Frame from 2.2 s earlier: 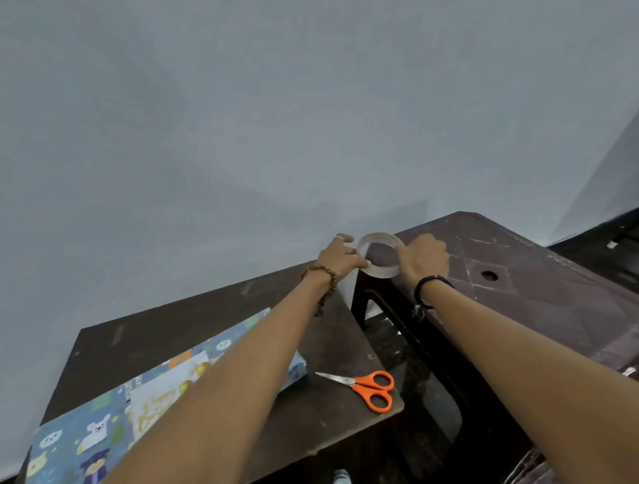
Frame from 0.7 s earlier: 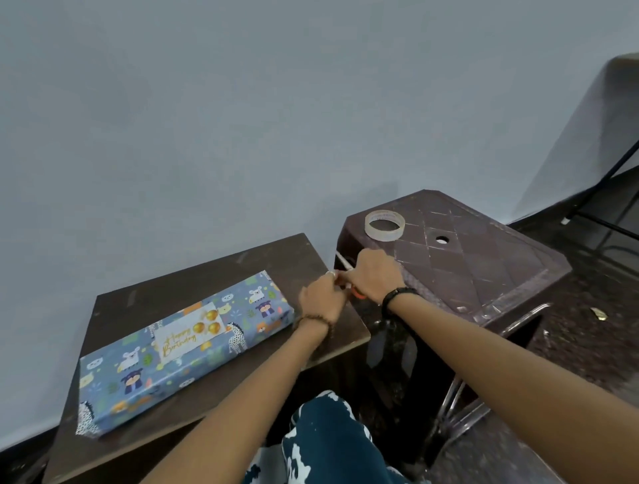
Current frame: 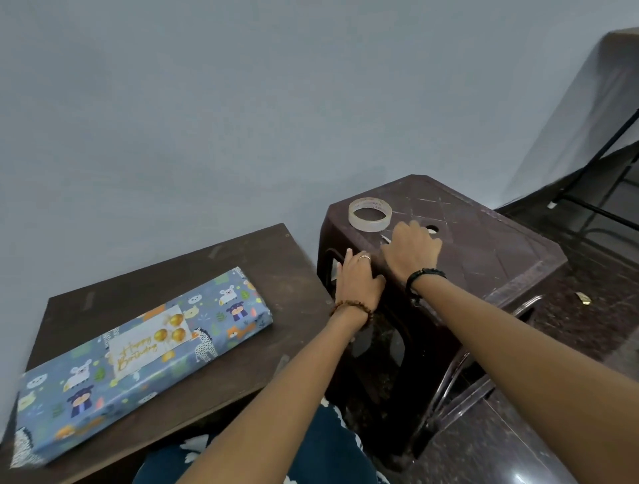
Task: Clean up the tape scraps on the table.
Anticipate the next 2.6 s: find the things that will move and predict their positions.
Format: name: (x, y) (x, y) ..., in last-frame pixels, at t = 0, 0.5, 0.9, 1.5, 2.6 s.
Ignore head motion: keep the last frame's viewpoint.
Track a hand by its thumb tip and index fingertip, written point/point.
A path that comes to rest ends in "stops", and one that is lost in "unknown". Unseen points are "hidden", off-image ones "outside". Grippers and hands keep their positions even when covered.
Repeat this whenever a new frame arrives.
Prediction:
orange-handled scissors: (388, 240) (404, 250) stops
wrapped gift box with birthday card: (145, 359) (145, 359) (145, 359) (167, 317) (166, 294)
left hand: (380, 271)/(375, 254) (119, 381)/(102, 341) (113, 391)/(107, 342) (111, 359)/(70, 350) (275, 378)/(282, 359)
right hand: (390, 239)/(399, 237) (147, 334)/(161, 308) (176, 328)/(185, 299) (240, 292)/(251, 281) (307, 353)/(288, 348)

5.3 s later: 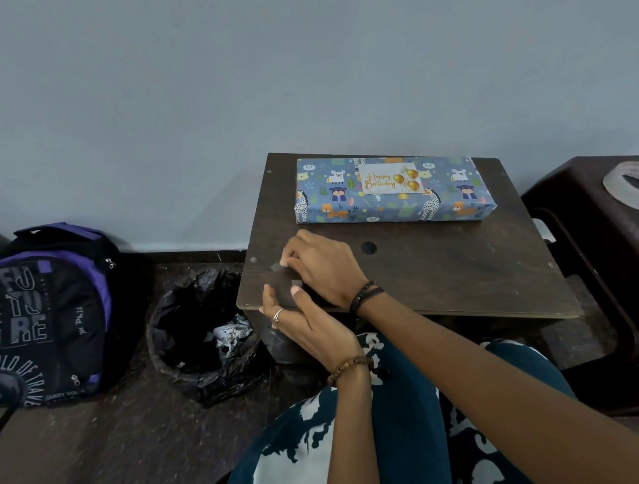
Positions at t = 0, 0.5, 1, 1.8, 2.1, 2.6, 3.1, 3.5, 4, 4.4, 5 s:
wrapped gift box with birthday card: (392, 189) (392, 189) (392, 189) (393, 207) (391, 248) stops
clear tape scrap: (278, 266) (313, 272) (342, 267) hidden hidden hidden hidden hidden hidden hidden hidden
clear tape scrap: (426, 161) (426, 161) (426, 161) (426, 161) (426, 161) (426, 161) hidden hidden hidden hidden (430, 142)
right hand: (286, 252)/(286, 258) (320, 270)/(318, 275) (351, 260)/(336, 268) (388, 175)/(387, 174) (416, 185)/(409, 193) (416, 160)/(422, 163) (415, 159)/(428, 158) (413, 160)/(428, 158) (418, 152)/(426, 155) (416, 158)/(417, 162) (431, 147)/(427, 144)

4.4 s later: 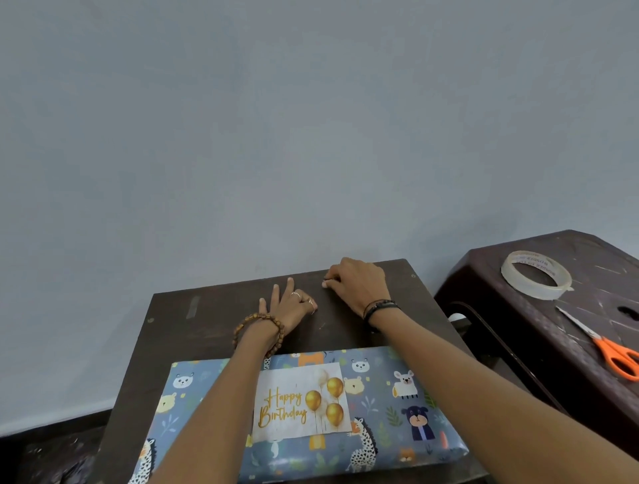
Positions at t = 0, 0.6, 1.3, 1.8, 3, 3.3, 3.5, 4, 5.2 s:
clear tape scrap: hidden (328, 261) (192, 293) (145, 324) hidden hidden hidden (151, 328) hidden
clear tape scrap: (193, 307) (193, 307) (193, 307) (193, 307) (193, 307) (193, 307) (193, 307) (191, 319) (404, 388)
left hand: (312, 303)/(317, 307) (303, 302)/(308, 299) (211, 289)/(211, 292) (158, 317)/(156, 323) (165, 315)/(165, 323) (165, 315)/(165, 322) (164, 314)/(165, 322) (165, 324)/(167, 325) (395, 360)/(375, 298)
right hand: (323, 274)/(327, 275) (336, 261)/(332, 257) (214, 279)/(211, 283) (201, 301)/(195, 293) (208, 297)/(195, 301) (196, 298)/(195, 293) (199, 291)/(195, 295) (196, 312)/(195, 319) (381, 337)/(405, 338)

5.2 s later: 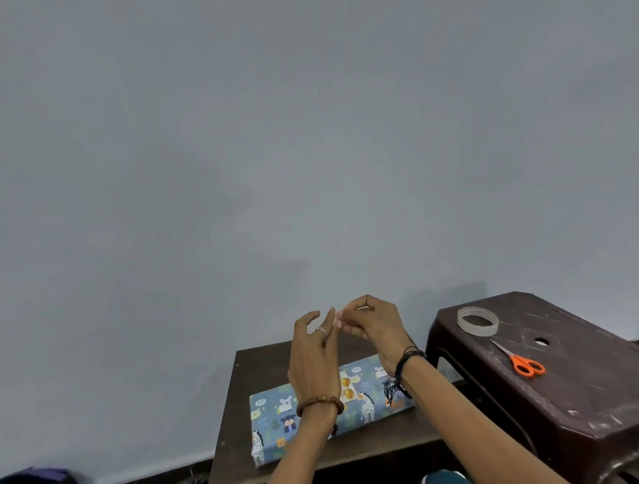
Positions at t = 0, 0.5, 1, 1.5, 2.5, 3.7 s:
clear tape scrap: (337, 319) (343, 328) (339, 338) (344, 327) (323, 343) outside
left hand: (338, 317)/(336, 306) (338, 328)/(327, 300) (339, 337)/(334, 320) (335, 324)/(338, 326) (316, 348)/(319, 343) outside
right hand: (339, 318)/(343, 314) (353, 320)/(358, 313) (339, 337)/(351, 299) (346, 328)/(347, 304) (328, 342)/(324, 324) outside

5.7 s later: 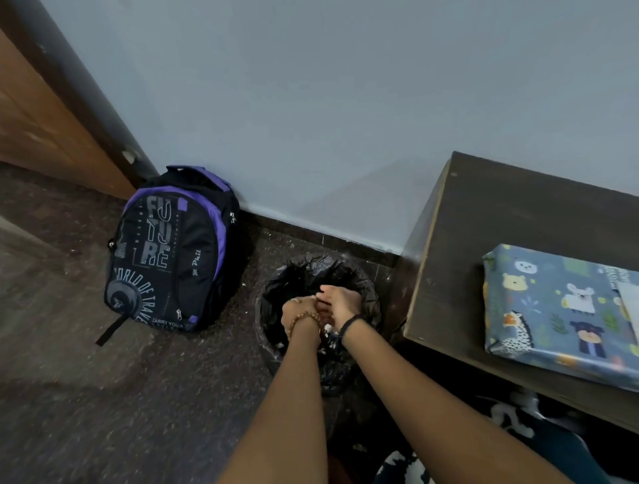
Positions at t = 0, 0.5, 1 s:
right hand: (328, 297)/(321, 291) (424, 210)/(435, 198) outside

